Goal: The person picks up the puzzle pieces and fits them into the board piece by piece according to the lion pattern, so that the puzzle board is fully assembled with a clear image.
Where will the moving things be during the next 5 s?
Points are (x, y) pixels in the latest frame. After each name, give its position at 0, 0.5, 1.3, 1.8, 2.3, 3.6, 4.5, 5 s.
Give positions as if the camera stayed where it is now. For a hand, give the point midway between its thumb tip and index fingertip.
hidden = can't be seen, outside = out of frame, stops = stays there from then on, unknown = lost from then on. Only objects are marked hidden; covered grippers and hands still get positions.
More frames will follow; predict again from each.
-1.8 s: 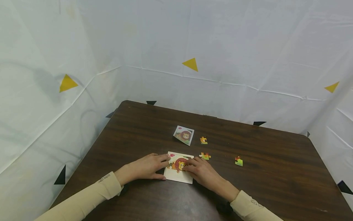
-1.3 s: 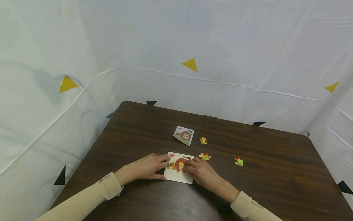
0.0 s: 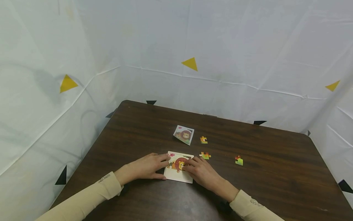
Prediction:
right hand: (186, 169) (186, 169) (187, 170) (188, 170) (195, 163) (218, 146) stops

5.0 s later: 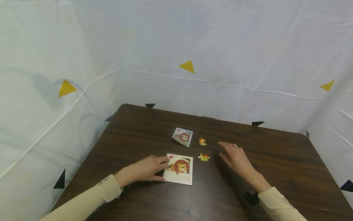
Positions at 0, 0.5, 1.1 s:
right hand: (219, 147) (214, 144) (205, 141)

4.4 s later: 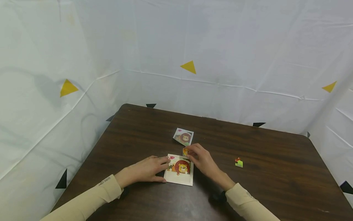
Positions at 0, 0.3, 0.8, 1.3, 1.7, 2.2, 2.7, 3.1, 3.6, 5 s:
orange and yellow corner puzzle piece: (186, 152) (182, 155) (179, 159) (176, 165) (175, 167) (174, 168) (172, 170) (171, 171) stops
right hand: (187, 151) (184, 155) (181, 158) (178, 163) (178, 165) (176, 165) (174, 168) (173, 172) stops

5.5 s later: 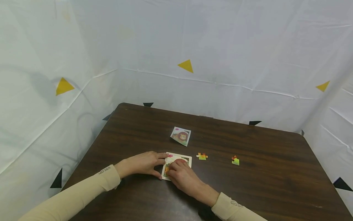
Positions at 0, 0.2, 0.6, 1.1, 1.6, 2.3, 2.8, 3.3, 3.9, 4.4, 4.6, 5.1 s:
right hand: (169, 173) (169, 174) (171, 172) (184, 160) (202, 149) (202, 154) (201, 156) (201, 156) (201, 154) (201, 154) (201, 154) (199, 156)

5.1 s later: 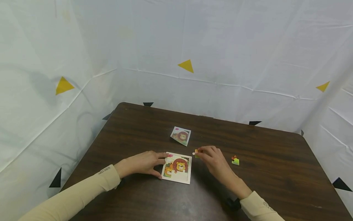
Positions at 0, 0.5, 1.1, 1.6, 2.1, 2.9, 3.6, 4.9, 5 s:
green and orange puzzle piece with white tab: (197, 153) (196, 152) (192, 154) (185, 159) (178, 167) (176, 170) (175, 173) stops
right hand: (199, 156) (198, 156) (195, 158) (187, 163) (180, 167) (177, 170) (176, 174) stops

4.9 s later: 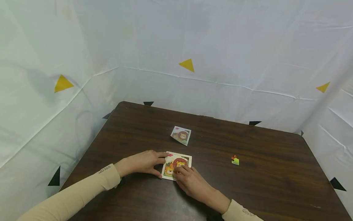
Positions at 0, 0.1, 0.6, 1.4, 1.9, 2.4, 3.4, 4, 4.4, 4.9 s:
lime green and red corner puzzle piece: (235, 160) (235, 160) (235, 160) (235, 160) (235, 160) (235, 161) (232, 159) (224, 155) (213, 155) (202, 159)
right hand: (175, 175) (176, 176) (192, 160) (229, 153) (234, 156) (233, 157) (230, 156) (223, 156) (213, 157) (202, 161)

